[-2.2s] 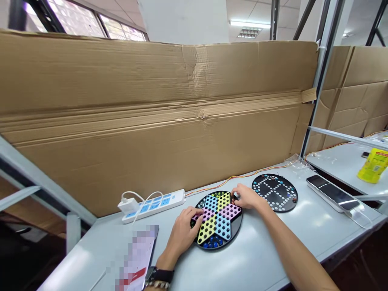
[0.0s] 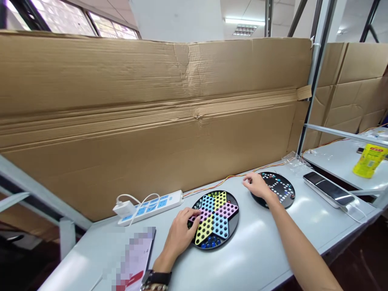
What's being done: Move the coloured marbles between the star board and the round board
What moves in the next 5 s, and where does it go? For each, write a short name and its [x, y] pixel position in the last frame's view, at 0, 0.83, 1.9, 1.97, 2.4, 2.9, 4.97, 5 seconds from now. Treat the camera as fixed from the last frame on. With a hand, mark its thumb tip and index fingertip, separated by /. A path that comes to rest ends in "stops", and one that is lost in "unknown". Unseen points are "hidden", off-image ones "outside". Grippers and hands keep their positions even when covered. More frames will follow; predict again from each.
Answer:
right hand: [244, 183]/[242, 183] [231, 202]/[229, 205] [257, 181]/[255, 182] [256, 181]/[254, 181] [203, 247]/[208, 243] unknown

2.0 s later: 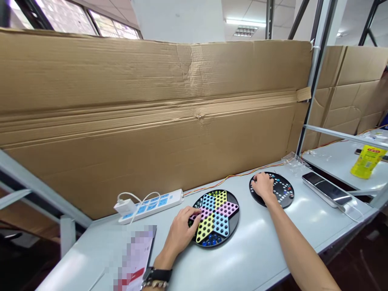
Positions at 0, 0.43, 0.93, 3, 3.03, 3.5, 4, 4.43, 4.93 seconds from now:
blue marble: hidden hidden hidden hidden hidden hidden [223, 213] [261, 180] hidden
right hand: [256, 181]/[254, 181] [203, 245]/[208, 242] unknown

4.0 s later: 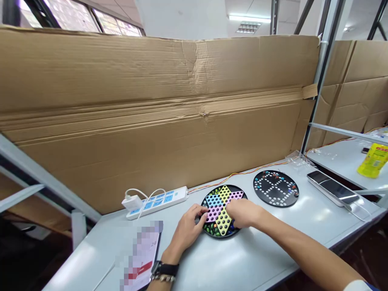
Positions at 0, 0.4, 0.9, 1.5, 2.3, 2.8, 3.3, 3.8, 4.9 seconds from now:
blue marble: [227, 209] [265, 178] hidden hidden hidden hidden hidden hidden hidden
right hand: [235, 224]/[230, 223] [267, 181]/[264, 179] [236, 219]/[234, 218] unknown

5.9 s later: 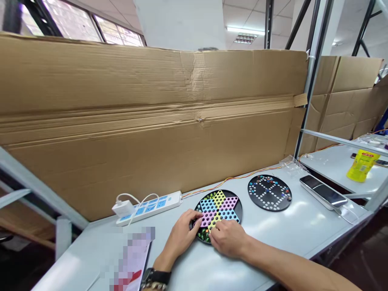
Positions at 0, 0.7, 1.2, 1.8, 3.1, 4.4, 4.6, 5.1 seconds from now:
bunch of blue marbles: hidden hidden [228, 235] [228, 235] hidden [226, 235] [233, 215] [265, 184]
right hand: [211, 236]/[211, 240] [209, 239]/[214, 240] [233, 237]/[231, 236] [237, 229]/[229, 233] [218, 242]/[221, 242] [226, 240]/[228, 244] [232, 218]/[231, 220] [264, 186]/[262, 185]

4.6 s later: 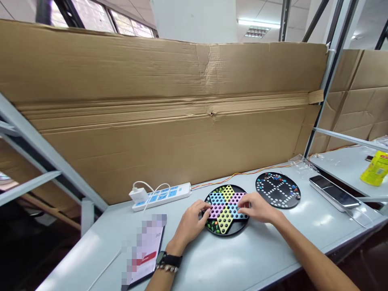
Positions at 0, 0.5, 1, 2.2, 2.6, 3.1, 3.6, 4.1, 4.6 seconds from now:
bunch of blue marbles: [241, 208] [272, 181] [276, 178] stops
left hand: [210, 209]/[212, 211] [207, 208]/[209, 207] [202, 211]/[209, 209] [207, 219]/[210, 222] [207, 213]/[209, 216] [205, 211]/[206, 215] [214, 227]/[216, 230] [217, 224]/[222, 232] [219, 222]/[224, 225]
right hand: [239, 211]/[239, 213] [271, 183]/[269, 182] [208, 248]/[209, 236] [219, 229]/[222, 225] [217, 233]/[221, 228] [220, 231]/[221, 229] [232, 218]/[230, 220] [231, 222]/[225, 224] [230, 221]/[225, 223]

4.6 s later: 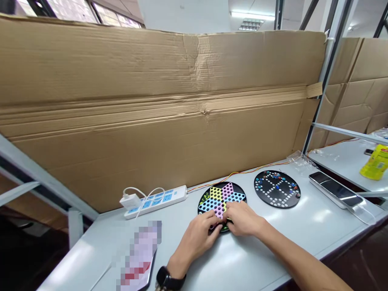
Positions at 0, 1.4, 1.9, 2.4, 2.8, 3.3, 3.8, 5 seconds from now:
handful of green marbles: hidden hidden [234, 201] [229, 217] [239, 202] [234, 210] [235, 205] [235, 211]
left hand: [218, 226]/[223, 228] [215, 227]/[224, 236] [219, 228]/[220, 232] [221, 213]/[226, 209] [215, 229]/[224, 229] [216, 212]/[217, 216] [213, 224]/[217, 226] [219, 227]/[219, 232]

